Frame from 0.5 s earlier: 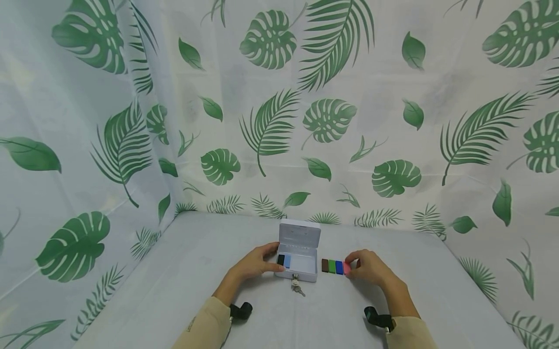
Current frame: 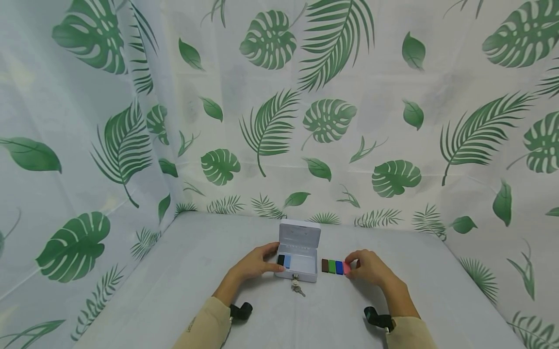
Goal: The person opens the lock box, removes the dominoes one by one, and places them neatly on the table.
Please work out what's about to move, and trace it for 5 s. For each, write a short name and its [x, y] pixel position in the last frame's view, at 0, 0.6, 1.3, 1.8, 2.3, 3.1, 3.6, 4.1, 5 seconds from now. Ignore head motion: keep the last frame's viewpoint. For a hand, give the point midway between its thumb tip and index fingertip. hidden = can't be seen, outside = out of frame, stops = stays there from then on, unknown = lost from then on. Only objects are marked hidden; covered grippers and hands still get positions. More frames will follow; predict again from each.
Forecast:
right hand: [353, 268] [353, 268] [353, 268] [352, 256] [345, 253] [339, 250] [331, 254] [325, 254] [317, 252]

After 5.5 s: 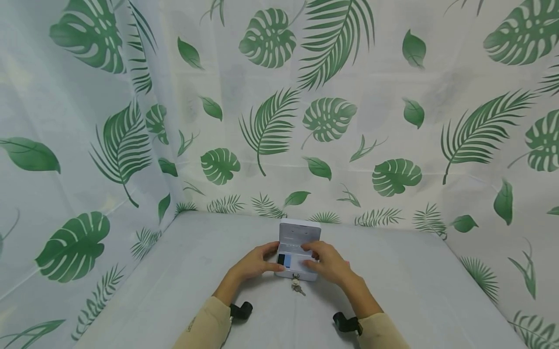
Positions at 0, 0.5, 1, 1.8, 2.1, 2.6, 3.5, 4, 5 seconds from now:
right hand: [311, 255] [310, 256] [306, 258] [300, 258] [299, 258] stops

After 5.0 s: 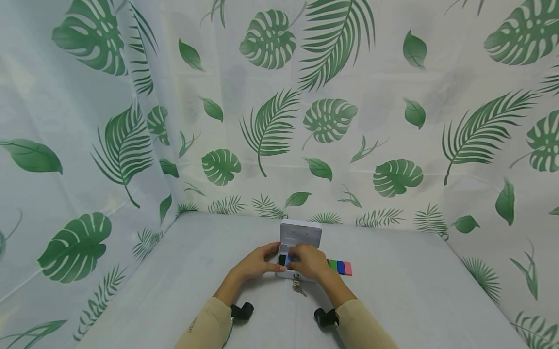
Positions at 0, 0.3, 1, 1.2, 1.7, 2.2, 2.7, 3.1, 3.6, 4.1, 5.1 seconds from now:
light blue domino: [288, 261] [288, 260] [288, 261] [289, 261] [288, 261] [290, 260] [291, 259] [293, 257] [296, 255] [301, 252] [316, 248]
right hand: [297, 261] [297, 262] [297, 262] [297, 262] [297, 260] [298, 259] [300, 257] [302, 256] [305, 255] [311, 252] [326, 248]

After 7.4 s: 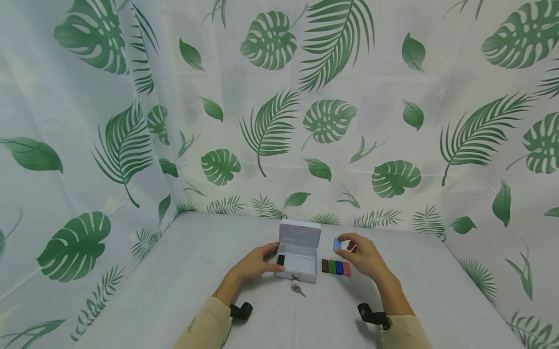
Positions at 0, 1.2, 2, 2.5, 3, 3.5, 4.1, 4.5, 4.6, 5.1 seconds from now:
light blue domino: [337, 245] [346, 250] [348, 253] [350, 256] [351, 257] [353, 261] [353, 265] [354, 267] stops
right hand: [346, 245] [355, 249] [357, 253] [358, 256] [360, 258] [361, 261] [361, 265] stops

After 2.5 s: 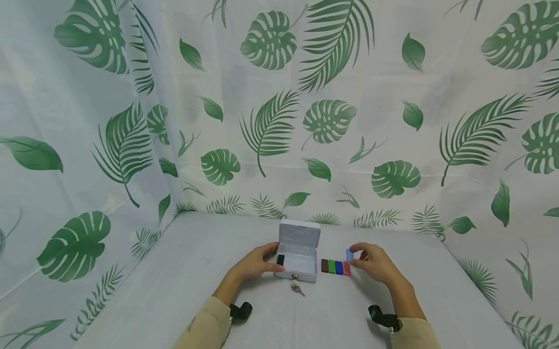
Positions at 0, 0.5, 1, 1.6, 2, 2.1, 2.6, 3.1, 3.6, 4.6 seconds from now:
light blue domino: [349, 256] [351, 257] [352, 261] [353, 265] stops
right hand: [358, 256] [359, 258] [361, 261] [361, 265] [361, 267] stops

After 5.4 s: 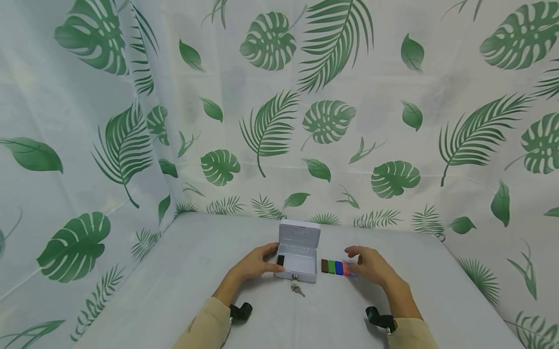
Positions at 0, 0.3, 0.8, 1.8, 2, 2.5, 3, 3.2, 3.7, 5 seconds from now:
right hand: [354, 260] [349, 258] [342, 255] [335, 252] [334, 251] [330, 249] [325, 248] [323, 250] [320, 250] [307, 253]

